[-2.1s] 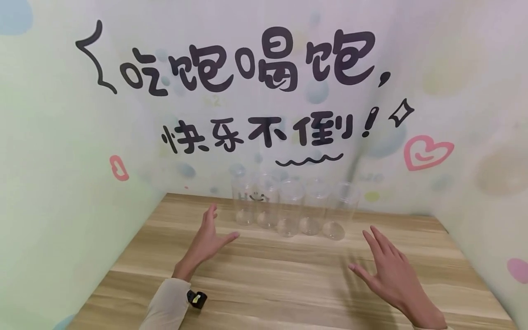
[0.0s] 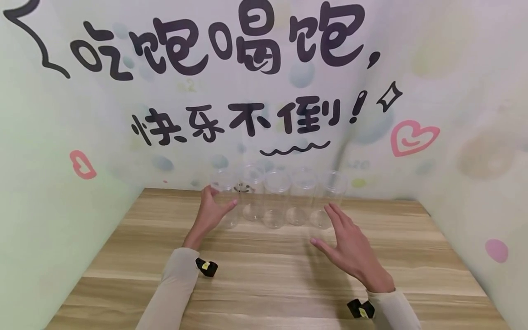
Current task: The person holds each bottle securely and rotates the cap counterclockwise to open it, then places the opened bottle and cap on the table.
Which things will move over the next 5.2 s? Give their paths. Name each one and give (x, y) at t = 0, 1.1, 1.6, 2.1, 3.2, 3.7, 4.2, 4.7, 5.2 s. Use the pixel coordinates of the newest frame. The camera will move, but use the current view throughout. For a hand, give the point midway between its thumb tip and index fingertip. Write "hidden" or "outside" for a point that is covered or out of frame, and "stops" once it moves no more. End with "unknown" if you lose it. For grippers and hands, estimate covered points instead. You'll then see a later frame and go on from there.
clear plastic bottle: (226, 200) (262, 215) (271, 222) (275, 222) (280, 228) stops
round clear plastic cap: (223, 179) (268, 202) (279, 210) (283, 212) (291, 218) (292, 220) stops
left hand: (226, 192) (263, 212) (274, 220) (275, 220) (281, 225) (281, 226) stops
right hand: (318, 222) (308, 210) (300, 212) (288, 217) (286, 216) (285, 218) (287, 223) stops

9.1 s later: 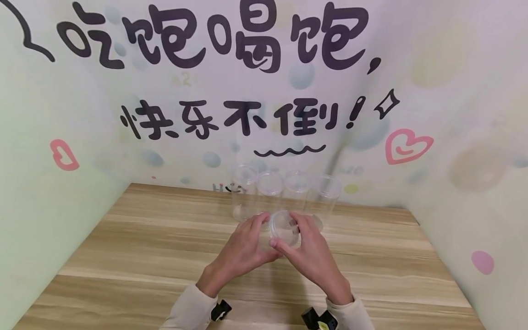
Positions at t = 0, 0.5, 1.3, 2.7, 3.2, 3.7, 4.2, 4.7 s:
right hand: (279, 226) (278, 226) (282, 228) (284, 221) (281, 228) (282, 229) (282, 233) (284, 236)

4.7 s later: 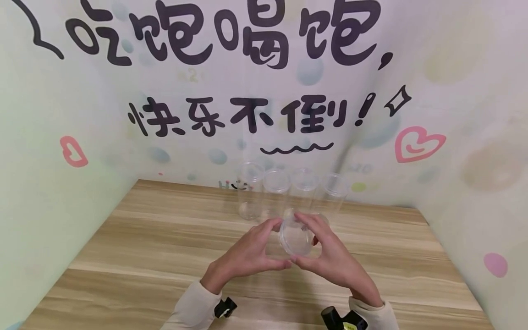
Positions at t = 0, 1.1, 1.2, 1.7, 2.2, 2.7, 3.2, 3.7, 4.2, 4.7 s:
clear plastic bottle: (278, 241) (278, 238) (277, 237) (278, 238) (279, 237) (277, 236) (273, 231) (258, 218) (238, 210) (224, 204)
round clear plastic cap: (296, 235) (296, 230) (296, 229) (296, 230) (296, 229) (298, 231) (306, 226) (316, 222) (322, 220) (325, 219)
left hand: (288, 242) (286, 236) (286, 237) (286, 237) (288, 238) (285, 236) (279, 229) (262, 213) (242, 202) (227, 195)
right hand: (291, 235) (289, 226) (289, 227) (289, 226) (291, 228) (294, 228) (300, 225) (309, 221) (315, 219) (322, 218)

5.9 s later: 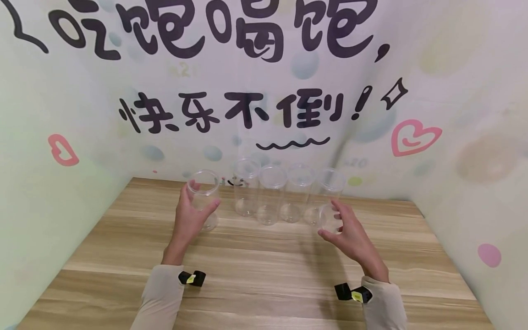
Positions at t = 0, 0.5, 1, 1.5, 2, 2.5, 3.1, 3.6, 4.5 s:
round clear plastic cap: (328, 216) (330, 218) (334, 220) (336, 222) (335, 223) (334, 224) (335, 224) stops
left hand: (206, 190) (204, 190) (200, 189) (198, 189) (196, 189) (194, 189) (188, 185) (203, 186) (234, 184)
right hand: (324, 215) (327, 217) (330, 218) (331, 219) (330, 223) (329, 223) (328, 222) (330, 224) (333, 226)

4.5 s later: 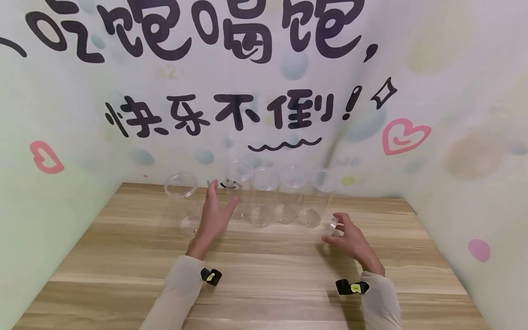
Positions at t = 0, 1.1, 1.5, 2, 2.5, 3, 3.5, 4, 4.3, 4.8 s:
round clear plastic cap: (331, 226) (328, 229) (329, 231) (329, 233) (325, 235) (321, 238) (320, 240) stops
clear plastic bottle with lid: (239, 191) (239, 191) (235, 195) (231, 198) (234, 198) (235, 198) (235, 198) (239, 201) (242, 204) (252, 207)
left hand: (226, 187) (236, 184) (232, 187) (233, 191) (233, 190) (234, 190) (235, 192) (241, 195) (245, 197) (252, 206)
right hand: (327, 226) (324, 227) (325, 230) (324, 231) (322, 233) (320, 239) (319, 242) (318, 242) (317, 240) (320, 226)

